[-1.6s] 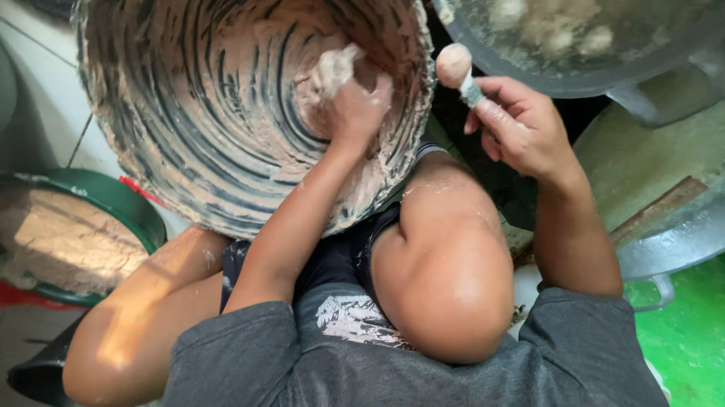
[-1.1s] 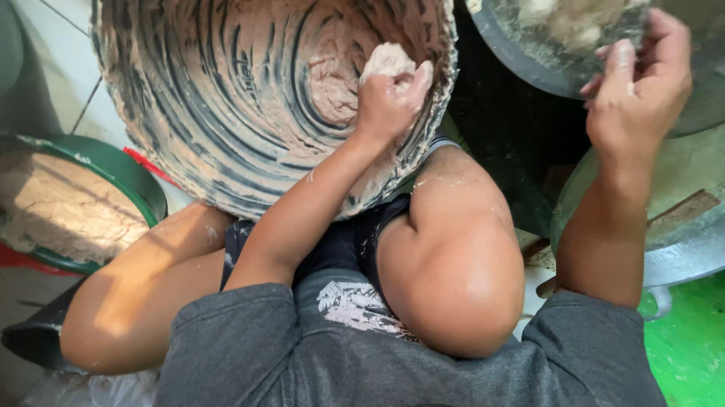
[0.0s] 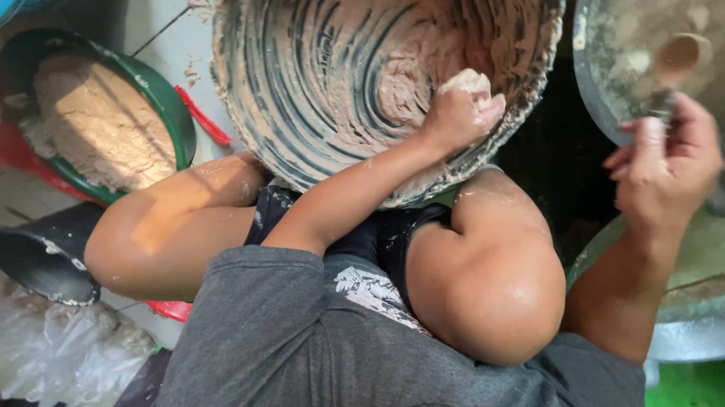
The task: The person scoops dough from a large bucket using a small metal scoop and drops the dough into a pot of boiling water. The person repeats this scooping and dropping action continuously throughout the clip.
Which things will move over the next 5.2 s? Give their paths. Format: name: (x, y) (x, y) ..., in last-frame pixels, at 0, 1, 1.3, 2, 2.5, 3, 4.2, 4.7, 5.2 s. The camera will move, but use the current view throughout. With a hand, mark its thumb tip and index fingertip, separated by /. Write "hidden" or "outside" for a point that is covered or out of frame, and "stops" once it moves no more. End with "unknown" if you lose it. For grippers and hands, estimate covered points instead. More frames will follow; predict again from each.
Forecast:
small metal scoop: (675, 70) (705, 83) (610, 89) (629, 71) (555, 98) (536, 80) (532, 88) (602, 59) (533, 76)
lump of pale pink dough: (466, 85) (460, 84) (473, 75) (431, 72) (473, 78) (446, 37) (460, 50) (464, 74) (480, 40)
left hand: (504, 99)/(482, 103) (488, 88)/(479, 87) (509, 90)/(491, 96) (469, 83)/(455, 63) (509, 97)/(489, 101) (467, 71)/(461, 56) (490, 75)/(482, 64) (496, 86)/(479, 96) (489, 77)/(484, 63)
right hand: (638, 131)/(642, 112) (683, 117)/(708, 91) (611, 137)/(619, 115) (609, 117)/(624, 93) (570, 130)/(576, 114) (553, 116)/(547, 101) (550, 126)/(548, 106) (601, 105)/(611, 81) (553, 112)/(545, 94)

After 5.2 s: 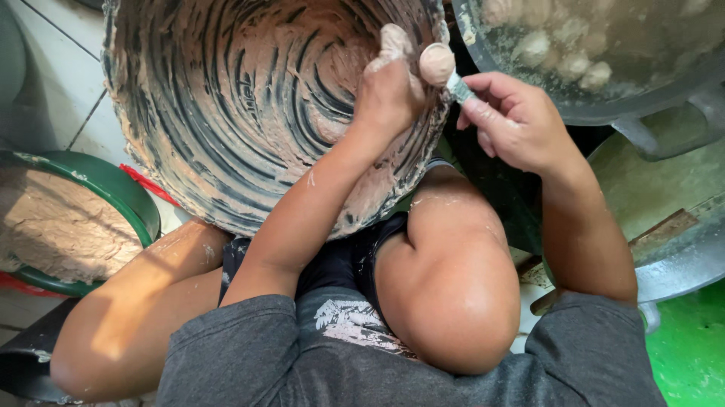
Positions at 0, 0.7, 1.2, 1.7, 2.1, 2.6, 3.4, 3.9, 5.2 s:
small metal scoop: (444, 72) (481, 43) (449, 60) (506, 17) (429, 87) (428, 83) (427, 77) hidden (472, 21)
lump of pale pink dough: (392, 45) (390, 72) (367, 68) (389, 74) (392, 71) (373, 119) (379, 58) (394, 78) (387, 60)
left hand: (411, 77)/(403, 65) (428, 81)/(413, 87) (401, 84)/(394, 67) (425, 74)/(416, 91) (421, 88)/(413, 78) (394, 114)/(381, 116) (407, 79)/(398, 62) (410, 73)/(407, 83) (429, 65)/(417, 78)
right hand: (473, 101)/(461, 85) (507, 82)/(505, 58) (480, 93)/(471, 73) (518, 57)/(522, 43) (456, 112)/(451, 94) outside (457, 104)/(448, 88) outside (499, 59)/(501, 39)

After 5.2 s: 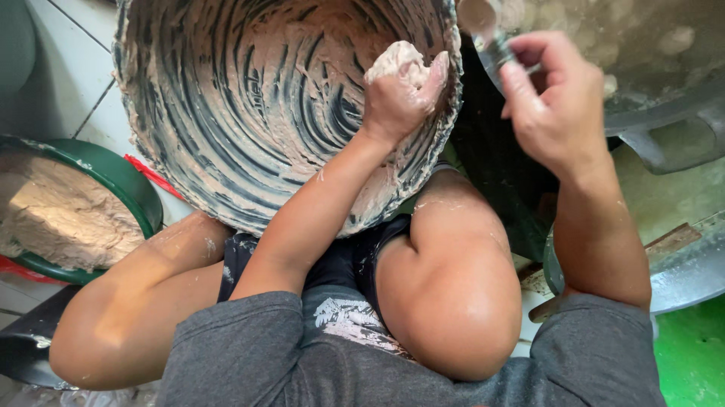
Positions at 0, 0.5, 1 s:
small metal scoop: (484, 27) (458, 48) outside
lump of pale pink dough: (397, 62) (377, 40) (401, 69)
left hand: (438, 69)/(426, 81) (409, 64)/(404, 35) (432, 71)/(421, 87)
right hand: (509, 66)/(512, 47) (485, 82)/(478, 67) (584, 16)/(584, 2)

